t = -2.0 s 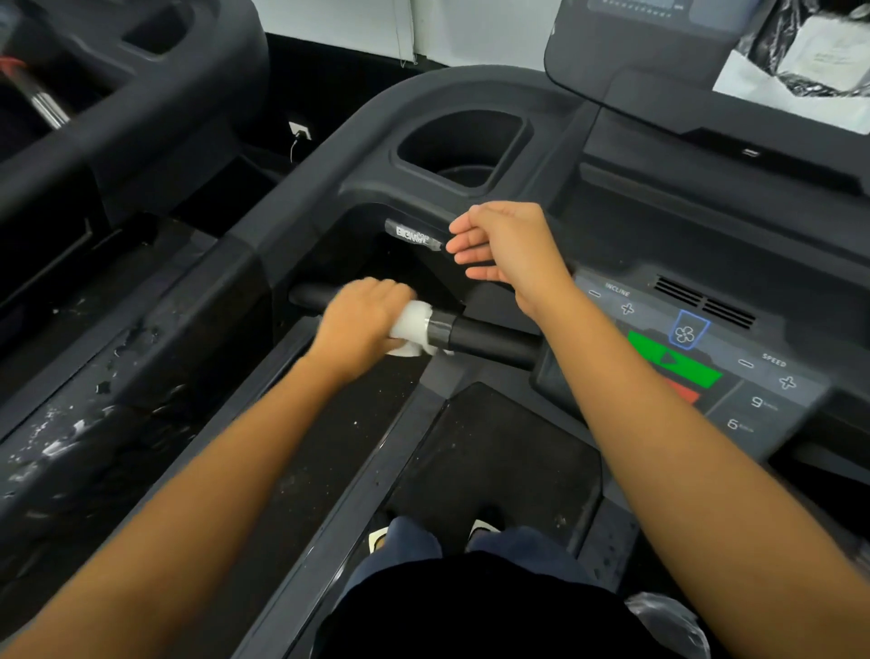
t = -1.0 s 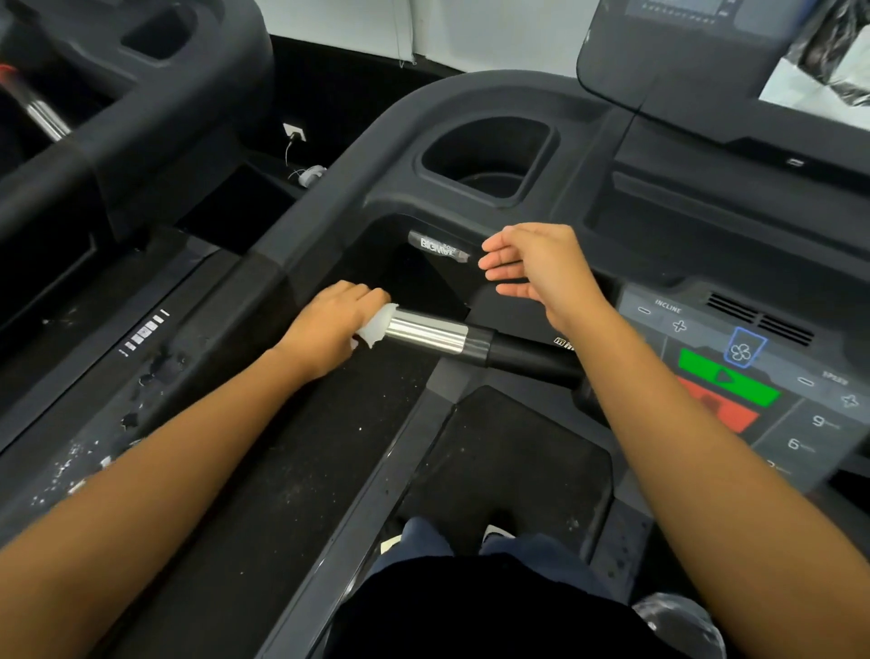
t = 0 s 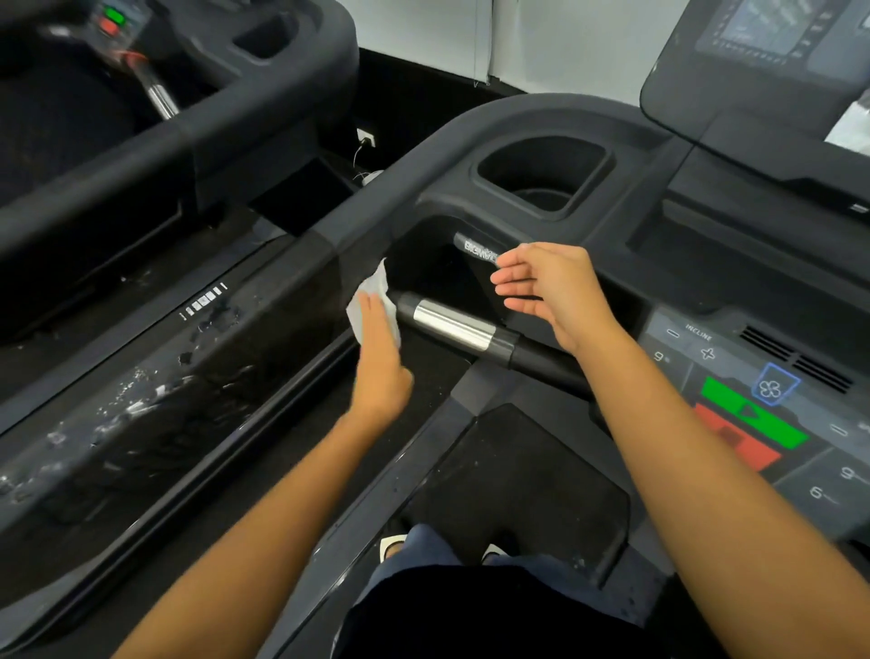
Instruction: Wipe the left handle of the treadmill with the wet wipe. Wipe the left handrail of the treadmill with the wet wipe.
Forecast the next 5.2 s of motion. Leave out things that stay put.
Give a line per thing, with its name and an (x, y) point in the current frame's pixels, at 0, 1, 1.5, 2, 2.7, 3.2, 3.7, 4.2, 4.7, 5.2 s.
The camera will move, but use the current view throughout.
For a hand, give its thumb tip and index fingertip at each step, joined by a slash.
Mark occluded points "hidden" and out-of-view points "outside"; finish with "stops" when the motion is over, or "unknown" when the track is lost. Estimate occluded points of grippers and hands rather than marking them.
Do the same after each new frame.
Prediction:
white wet wipe: (372, 302) (424, 311) (419, 160) (401, 195) (262, 259) (202, 363) (202, 317) (237, 396) (127, 466) (126, 366)
left hand: (396, 364)/(384, 291) (398, 291)/(380, 260) (443, 215)/(446, 156) (403, 259)/(426, 207) (288, 322)/(284, 241) (216, 406)/(169, 299) (275, 275)/(251, 295) (186, 332)/(179, 360) (48, 442)/(55, 465) (164, 399)/(112, 382)
right hand: (516, 259)/(498, 263) (468, 306)/(458, 309) (463, 303)/(457, 308) (449, 286)/(464, 258) (368, 283)/(380, 249) (255, 254)/(249, 233) (278, 234)/(286, 262) (249, 267)/(263, 282) (245, 276)/(253, 279) (246, 277)/(250, 277)

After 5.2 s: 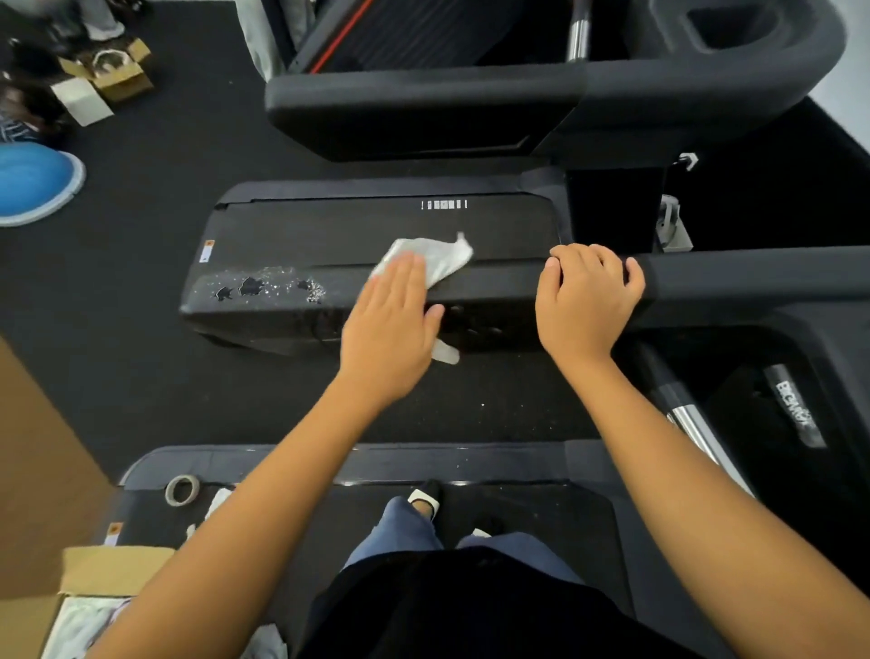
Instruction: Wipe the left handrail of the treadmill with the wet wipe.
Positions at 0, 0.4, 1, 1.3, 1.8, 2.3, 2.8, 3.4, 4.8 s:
white wet wipe: (428, 261) (446, 274) (388, 262) (376, 306) (253, 284) (205, 288) (208, 289) (201, 284) (260, 309)
left hand: (433, 307)/(409, 262) (507, 321)/(485, 276) (418, 287)/(410, 271) (351, 284)/(335, 265) (330, 282)/(326, 288) (285, 286)/(276, 271) (285, 304)/(280, 271) (257, 298)/(258, 267) (205, 264)/(227, 257)
right hand: (561, 258)/(556, 255) (562, 259)/(556, 255) (563, 259)/(556, 253) (563, 261)/(558, 252) (417, 270)/(426, 260) (323, 282)/(342, 264) (328, 283)/(343, 261) (331, 281)/(341, 260) (304, 296)/(321, 263)

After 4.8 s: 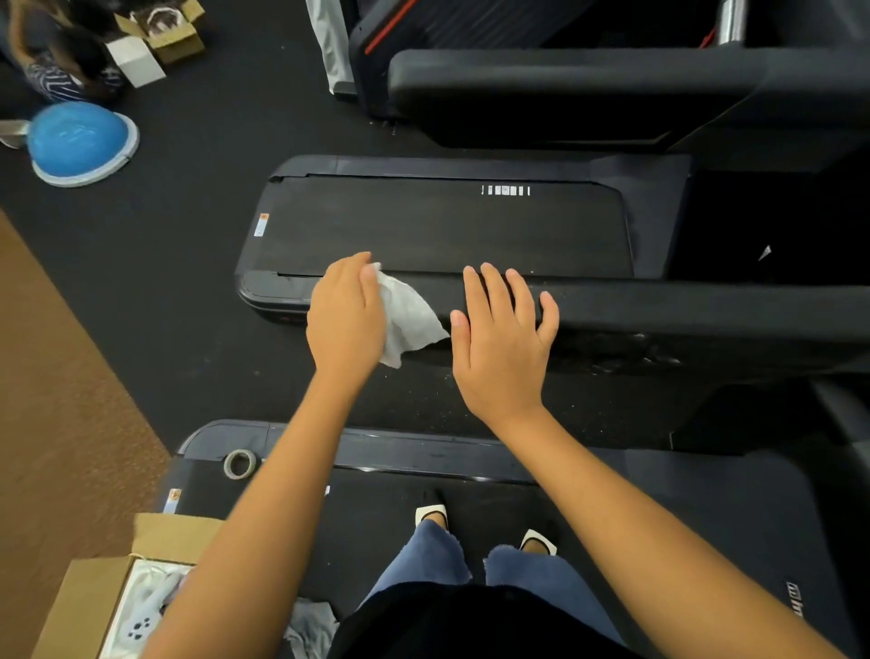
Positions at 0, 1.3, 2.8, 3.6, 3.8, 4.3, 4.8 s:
white wet wipe: (404, 315) (341, 301) (473, 283) (674, 296) (692, 339) (660, 319) (860, 361)
left hand: (358, 266)/(370, 256) (415, 319)/(385, 287) (459, 181)/(459, 191) (685, 276)/(747, 199) (704, 327)/(804, 280) (657, 298)/(699, 260) (683, 279)/(707, 257)
right hand: (464, 309)/(478, 271) (486, 300)/(485, 270) (529, 271)/(526, 263) (730, 305)/(748, 292) (731, 377)/(774, 344) (676, 338)/(746, 332) (859, 341)/outside

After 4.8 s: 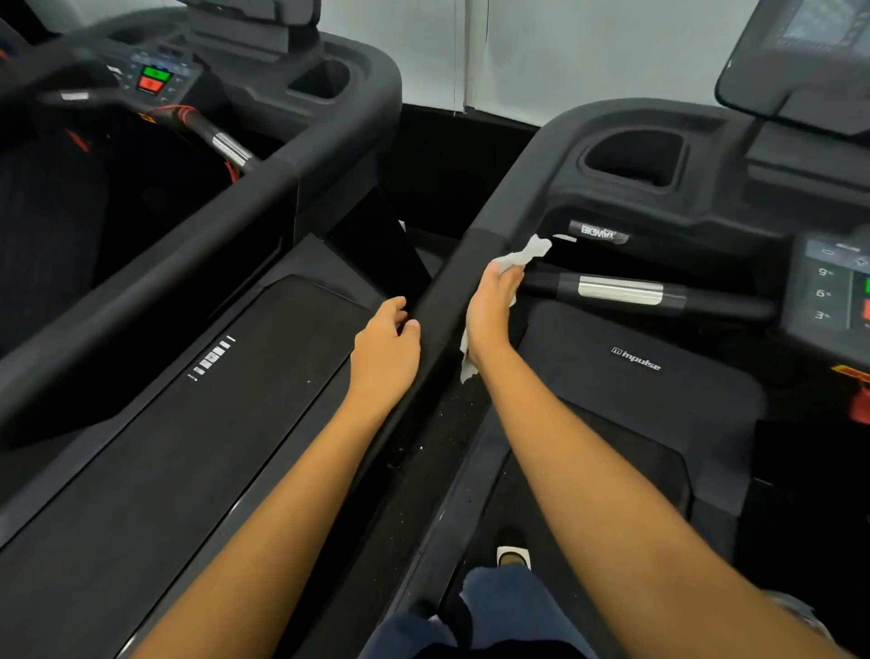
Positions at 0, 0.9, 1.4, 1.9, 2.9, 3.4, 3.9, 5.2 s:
white wet wipe: (514, 262) (519, 302) (520, 285) (513, 287) (434, 416) (455, 340) (467, 308) (496, 344)
left hand: (408, 319)/(400, 292) (425, 311)/(424, 274) (426, 310)/(424, 272) (419, 311)/(424, 275) (379, 357)/(387, 331) (381, 372)/(398, 345) (376, 397)/(373, 350) (389, 381)/(379, 337)
right hand: (504, 257)/(528, 259) (504, 265)/(475, 289) (489, 248)/(485, 275) (494, 281)/(485, 301) (392, 455)/(385, 481) (417, 380)/(404, 391) (443, 341)/(448, 329) (478, 349)/(469, 355)

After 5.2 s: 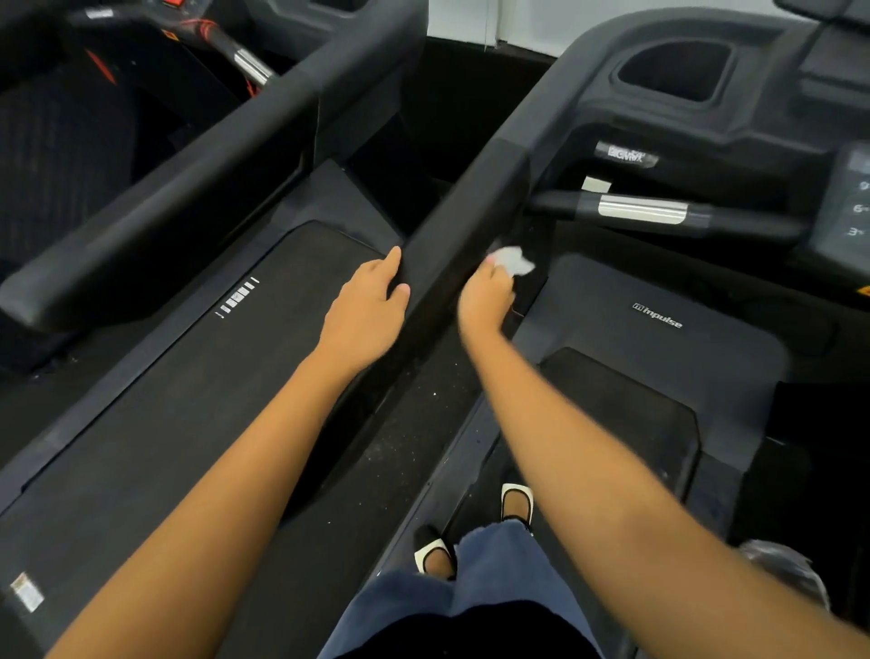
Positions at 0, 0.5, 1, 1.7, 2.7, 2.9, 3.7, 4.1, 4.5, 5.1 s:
white wet wipe: (510, 261) (483, 297) (468, 311) (508, 254) (405, 375) (455, 297) (455, 297) (335, 470) (355, 444) (321, 517)
left hand: (401, 277)/(393, 237) (410, 270)/(398, 232) (404, 276)/(397, 235) (400, 279)/(399, 238) (345, 335)/(362, 297) (332, 345)/(356, 304) (280, 391)/(304, 352) (299, 401)/(305, 351) stops
right hand: (491, 264)/(482, 274) (459, 311)/(435, 312) (440, 325)/(423, 336) (490, 258)/(471, 262) (353, 422)/(358, 412) (422, 324)/(432, 325) (428, 294)/(421, 302) (284, 495)/(293, 501) (298, 467)/(307, 469) (271, 534)/(263, 573)

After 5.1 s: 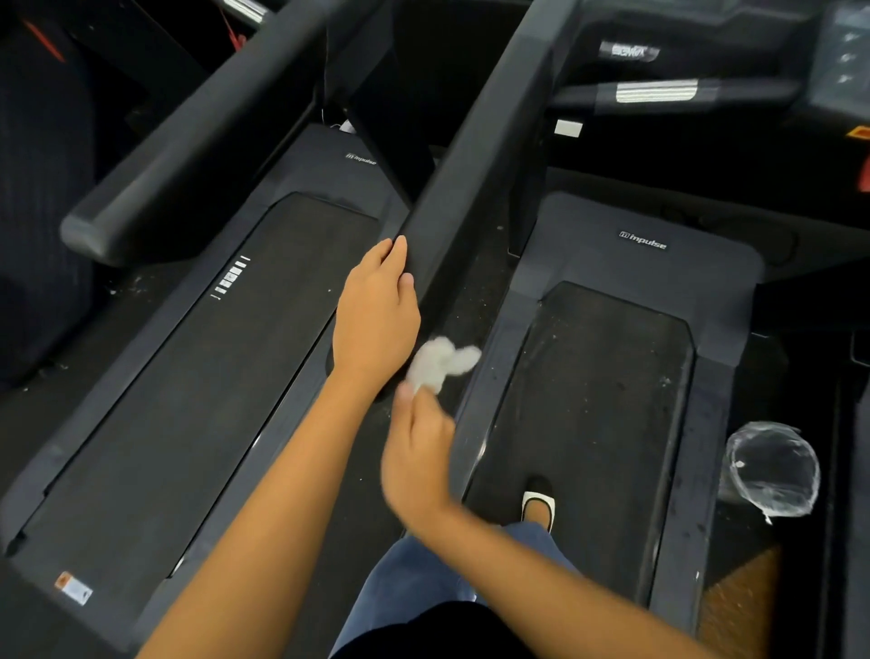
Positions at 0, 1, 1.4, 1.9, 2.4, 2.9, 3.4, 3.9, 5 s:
white wet wipe: (439, 363) (503, 225) (471, 283) (505, 218) (528, 155) (458, 309) (452, 323) (380, 399) (448, 150)
left hand: (400, 271)/(394, 233) (433, 264)/(425, 216) (439, 263)/(425, 215) (437, 269)/(425, 221) (422, 247)/(432, 223) (401, 250)/(417, 219) (408, 250)/(422, 219) (389, 237)/(411, 219) (352, 236)/(366, 208)
right hand: (400, 381)/(397, 417) (492, 226)/(470, 234) (471, 281)/(451, 304) (480, 233)/(470, 255) (505, 164)/(495, 175) (447, 313)/(423, 308) (425, 324)/(406, 336) (323, 448)/(334, 437) (431, 182)/(439, 146)

